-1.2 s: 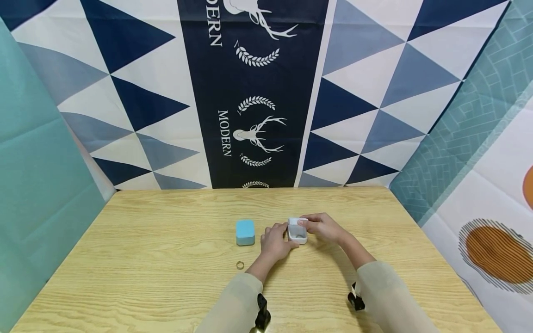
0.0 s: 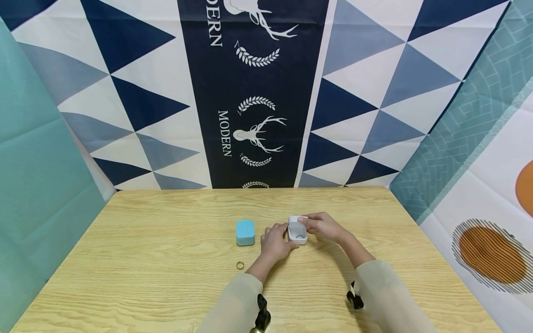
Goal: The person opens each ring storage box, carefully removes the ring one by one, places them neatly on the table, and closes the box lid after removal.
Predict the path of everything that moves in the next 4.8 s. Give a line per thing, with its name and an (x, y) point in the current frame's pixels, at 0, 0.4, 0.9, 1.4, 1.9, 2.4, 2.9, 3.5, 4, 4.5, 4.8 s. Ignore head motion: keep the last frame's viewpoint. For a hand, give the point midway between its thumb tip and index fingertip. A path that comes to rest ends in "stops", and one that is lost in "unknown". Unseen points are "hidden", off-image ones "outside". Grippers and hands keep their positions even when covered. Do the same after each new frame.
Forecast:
right hand: (308, 219) (309, 219) (309, 218) (309, 219) (309, 219) (309, 219) (309, 219) (310, 214) (314, 212) (320, 212) (321, 215)

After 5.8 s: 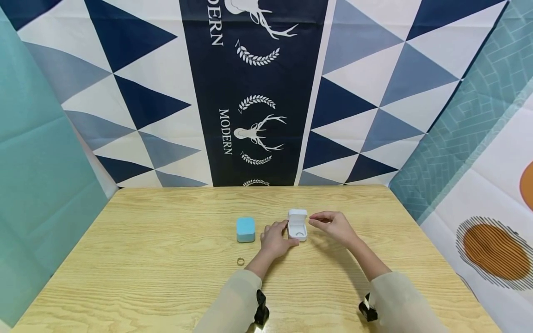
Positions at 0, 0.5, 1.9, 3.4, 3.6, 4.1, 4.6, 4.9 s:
right hand: (319, 220) (316, 223) (311, 227) (309, 230) stops

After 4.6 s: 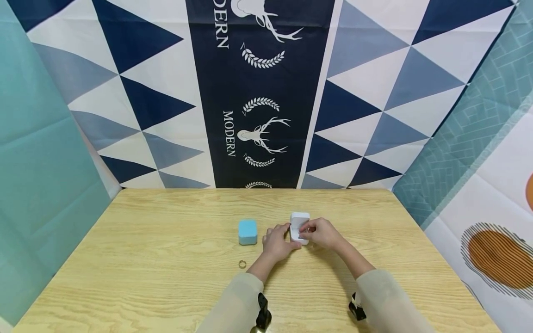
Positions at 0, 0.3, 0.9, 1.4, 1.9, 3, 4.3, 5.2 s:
right hand: (308, 235) (308, 235) (308, 235) (308, 234) (308, 234) (311, 233) (316, 232) (318, 232)

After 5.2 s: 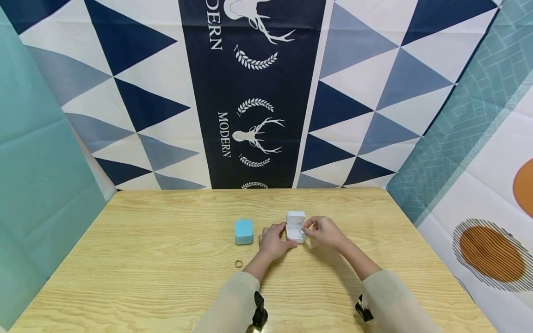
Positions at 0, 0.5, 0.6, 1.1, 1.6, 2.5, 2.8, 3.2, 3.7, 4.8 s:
thin silver ring: (301, 231) (301, 232) (300, 231) (300, 234) (300, 236) (298, 240) (298, 242) (297, 244) (297, 246) (295, 251)
right hand: (313, 230) (312, 231) (311, 231) (311, 232) (310, 235) (307, 240) (306, 241) (307, 242) (307, 244) (305, 250)

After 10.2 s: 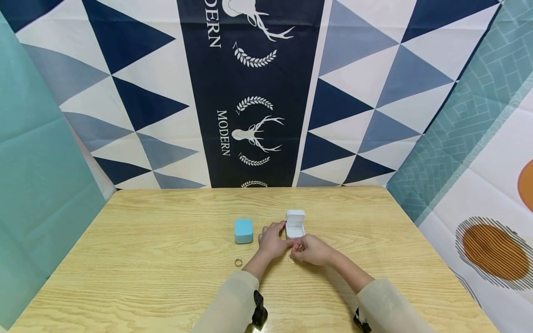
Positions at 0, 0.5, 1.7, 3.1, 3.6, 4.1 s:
right hand: (301, 257) (301, 257) (301, 257) (309, 241) (314, 227) (315, 221)

